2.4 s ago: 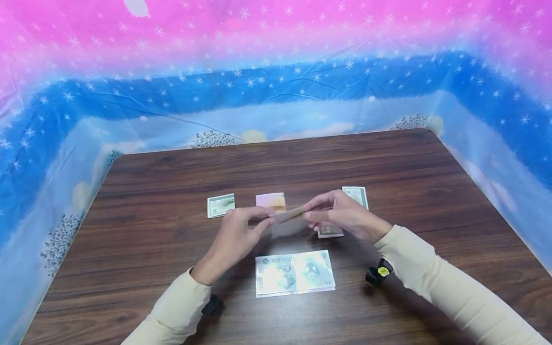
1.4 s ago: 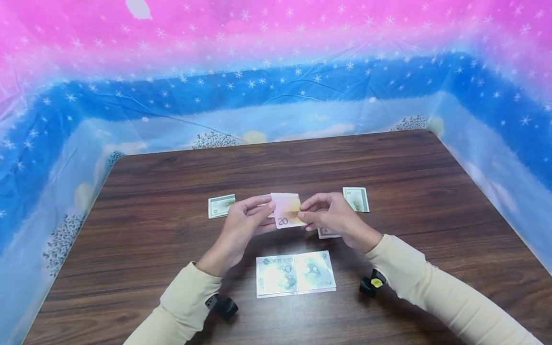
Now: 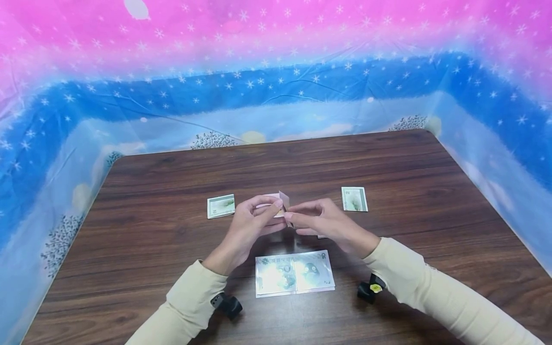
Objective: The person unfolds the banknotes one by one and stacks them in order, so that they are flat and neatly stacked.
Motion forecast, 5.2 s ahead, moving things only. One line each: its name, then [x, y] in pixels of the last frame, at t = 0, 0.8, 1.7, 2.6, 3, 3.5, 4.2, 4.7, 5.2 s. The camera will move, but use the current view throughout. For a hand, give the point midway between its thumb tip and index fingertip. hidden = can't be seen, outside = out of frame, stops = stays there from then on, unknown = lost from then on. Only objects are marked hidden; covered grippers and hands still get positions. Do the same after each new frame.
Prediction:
pink 20 banknote: [284, 207] [290, 216] [297, 244] [295, 271] stops
pink 20 banknote: [267, 197] [267, 197] [267, 197] [267, 197] [267, 197] [272, 204] [275, 203] [280, 208] [284, 206]
left hand: [276, 201] [267, 207] [263, 238] [264, 260] [260, 239] [267, 220] [273, 222] [279, 225] [263, 205]
right hand: [282, 212] [296, 208] [313, 233] [311, 258] [309, 243] [292, 210] [288, 201] [287, 204] [292, 204]

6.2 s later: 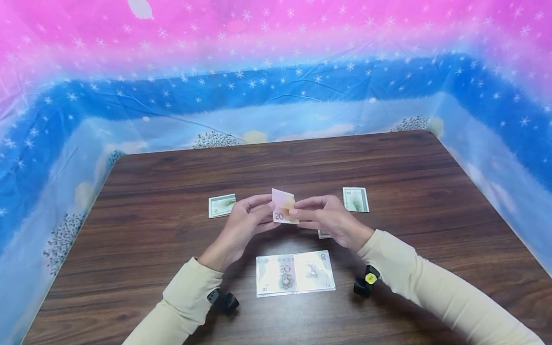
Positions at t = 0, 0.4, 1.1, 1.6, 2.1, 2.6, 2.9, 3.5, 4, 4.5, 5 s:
pink 20 banknote: [284, 206] [285, 205] [285, 207] [290, 211] [291, 219] [296, 251] [296, 263] [296, 272] stops
left hand: [270, 201] [279, 199] [274, 200] [265, 206] [262, 212] [267, 245] [268, 255] [266, 260] [261, 237] stops
right hand: [287, 208] [281, 209] [284, 209] [296, 206] [306, 211] [311, 236] [311, 247] [311, 254] [332, 219] [347, 195] [348, 199]

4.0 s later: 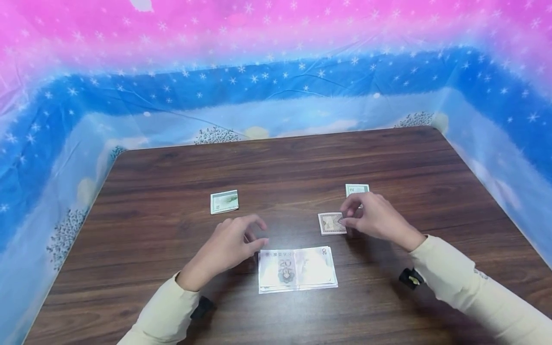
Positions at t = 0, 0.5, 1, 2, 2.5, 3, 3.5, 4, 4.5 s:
green 2 banknote: [357, 190] [357, 195] [358, 197] [354, 195] [344, 192] [327, 197] [311, 204] [298, 207] [293, 209]
left hand: [263, 234] [264, 230] [265, 231] [268, 229] [276, 226] [281, 219] [289, 216] [289, 211] [292, 208]
right hand: [334, 216] [350, 192] [350, 196] [352, 189] [341, 188] [327, 193] [312, 201] [296, 208] [286, 215]

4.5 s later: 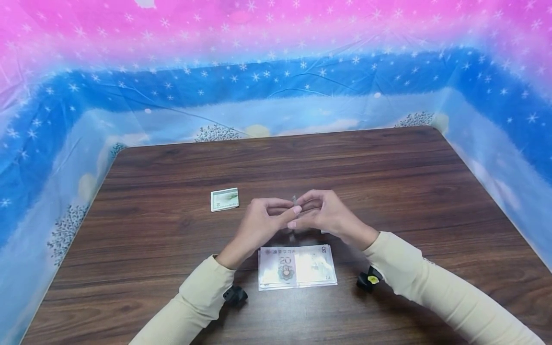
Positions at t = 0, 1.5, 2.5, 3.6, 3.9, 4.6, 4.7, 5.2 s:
green 2 banknote: [294, 207] [299, 232] [299, 263] stops
green 2 banknote: [224, 199] [224, 199] [224, 199] [224, 199] [226, 197] [251, 199] [255, 200] [272, 202]
left hand: [292, 206] [274, 226] [275, 254] [244, 212] [234, 208] [259, 214] [263, 215] [278, 219]
right hand: [286, 213] [310, 223] [311, 252] [308, 228] [302, 210] [290, 200] [289, 199] [285, 194]

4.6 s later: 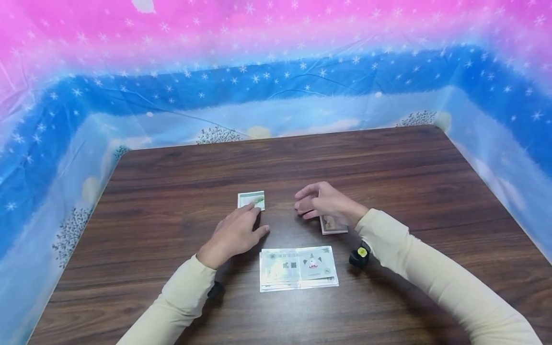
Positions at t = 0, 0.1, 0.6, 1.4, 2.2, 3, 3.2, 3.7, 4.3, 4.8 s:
green 2 banknote: [251, 200] [256, 201] [272, 203] [278, 206] [284, 207] [284, 198] [284, 198] [287, 201] stops
left hand: [260, 215] [264, 216] [279, 220] [284, 221] [286, 221] [270, 202] stops

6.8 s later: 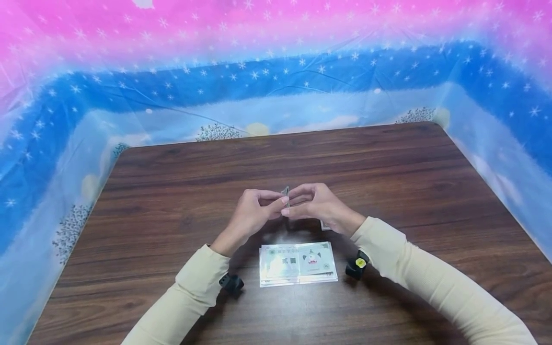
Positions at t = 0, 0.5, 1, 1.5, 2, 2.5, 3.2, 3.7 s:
green 2 banknote: [286, 201] [289, 201] [291, 207] [297, 230] [300, 256] stops
small brown banknote: [326, 226] [326, 226] [326, 226] [326, 226] [326, 226] [326, 226] [326, 226] [332, 216]
left hand: [282, 198] [275, 198] [269, 203] [271, 225] [273, 248] [271, 247] [268, 228] [272, 221]
right hand: [279, 203] [289, 199] [302, 200] [309, 221] [312, 243] [315, 234] [331, 214] [334, 207]

